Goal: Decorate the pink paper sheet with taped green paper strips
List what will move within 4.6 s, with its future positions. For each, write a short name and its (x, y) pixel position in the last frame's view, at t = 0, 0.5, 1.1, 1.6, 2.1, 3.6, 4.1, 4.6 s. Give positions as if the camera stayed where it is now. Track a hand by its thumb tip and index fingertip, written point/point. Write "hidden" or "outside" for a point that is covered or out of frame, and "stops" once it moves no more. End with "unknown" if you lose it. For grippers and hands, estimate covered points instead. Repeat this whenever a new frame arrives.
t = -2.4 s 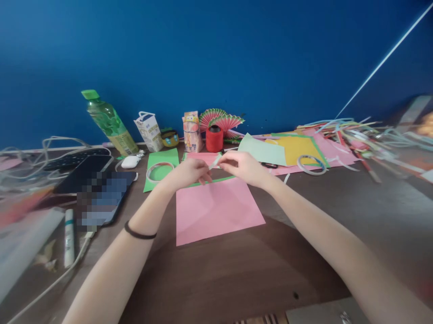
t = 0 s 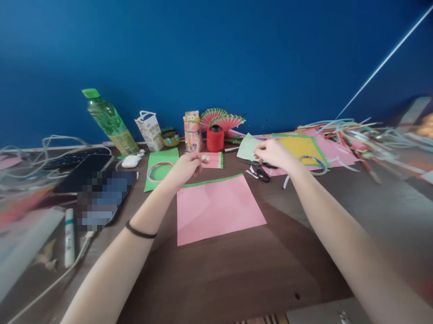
pale green paper strip: (205, 159) (212, 158) (219, 172) (222, 171) (220, 174) (225, 173) stops
left hand: (203, 162)/(208, 164) (212, 162)/(214, 162) (222, 168)/(221, 180) (214, 171)/(212, 177) (219, 167)/(216, 176) (223, 173)/(220, 178) (221, 174)/(221, 180) (222, 174)/(220, 182)

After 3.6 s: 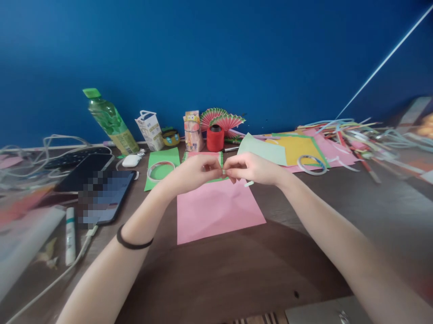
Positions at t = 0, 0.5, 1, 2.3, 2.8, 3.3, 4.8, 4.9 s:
left hand: (223, 172)/(220, 177) (221, 173)/(221, 179) (221, 174)/(220, 181) (161, 158)/(159, 163) (204, 159)/(211, 162) (186, 151)/(192, 157) (222, 169)/(222, 175) (222, 166)/(223, 174)
right hand: (228, 174)/(229, 180) (229, 175)/(227, 183) (228, 176)/(228, 183) (247, 163)/(240, 168) (243, 167)/(235, 172) (242, 165)/(236, 170) (223, 172)/(227, 176) (224, 170)/(228, 175)

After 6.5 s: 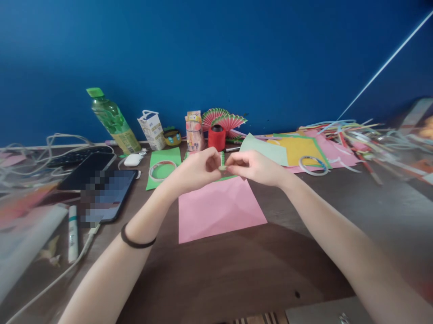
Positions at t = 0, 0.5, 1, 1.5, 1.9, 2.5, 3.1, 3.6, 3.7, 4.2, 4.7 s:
pale green paper strip: (223, 167) (221, 169) (226, 164) (217, 171) (212, 176) (211, 185) stops
small curled white tape backing: hidden hidden (209, 157) (196, 168) stops
left hand: (218, 172)/(219, 168) (220, 164)/(222, 176) (207, 158)/(206, 163) (191, 166)/(187, 170) (185, 182)/(180, 185) (183, 193)/(178, 195) stops
right hand: (227, 170)/(229, 174) (228, 172)/(226, 175) (231, 173)/(233, 173) (239, 173)/(237, 175) (239, 175)/(241, 176) (233, 182)/(241, 184) stops

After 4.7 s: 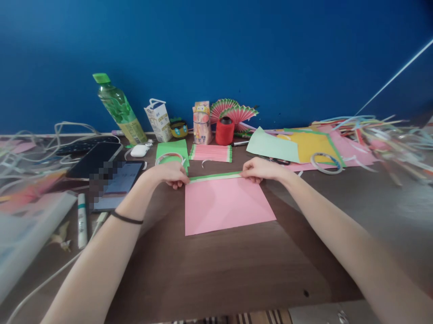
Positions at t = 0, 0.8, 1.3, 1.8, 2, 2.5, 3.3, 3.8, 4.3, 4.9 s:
left hand: (187, 185)/(183, 185) (186, 185)/(181, 185) (206, 171)/(214, 170) (203, 172)/(214, 166) (206, 172)/(213, 166) (210, 174)/(212, 165) (208, 174)/(212, 166) (208, 173)/(212, 166) (199, 171)/(212, 165) (213, 182)/(213, 175)
right hand: (241, 177)/(247, 179) (241, 177)/(248, 179) (240, 176)/(248, 179) (238, 172)/(246, 175) (240, 174)/(247, 176) (240, 174)/(248, 176) (240, 172)/(247, 175) (240, 171)/(245, 173) (243, 174)/(246, 176) (239, 166)/(245, 170)

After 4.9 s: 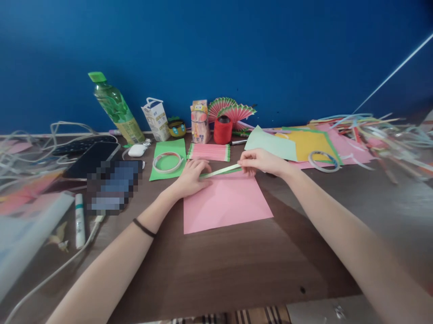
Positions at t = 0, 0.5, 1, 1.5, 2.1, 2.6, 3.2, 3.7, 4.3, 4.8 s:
left hand: (211, 181)/(210, 174) (210, 182)/(210, 176) (199, 177)/(209, 169) (203, 176)/(208, 169) (204, 176)/(212, 173) (211, 181)/(213, 181) (224, 190)/(220, 175) (226, 194)/(219, 176) (228, 195)/(222, 174) (229, 195)/(221, 175)

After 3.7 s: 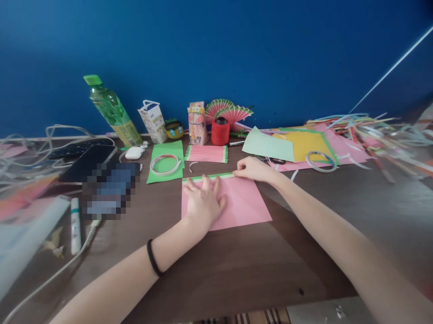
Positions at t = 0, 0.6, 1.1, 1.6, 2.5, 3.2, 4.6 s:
right hand: (237, 174)/(243, 176) (237, 174)/(243, 176) (236, 175)/(243, 177) (241, 174)/(249, 178) (241, 172)/(248, 175) (243, 174)/(250, 178) (247, 161)/(258, 168)

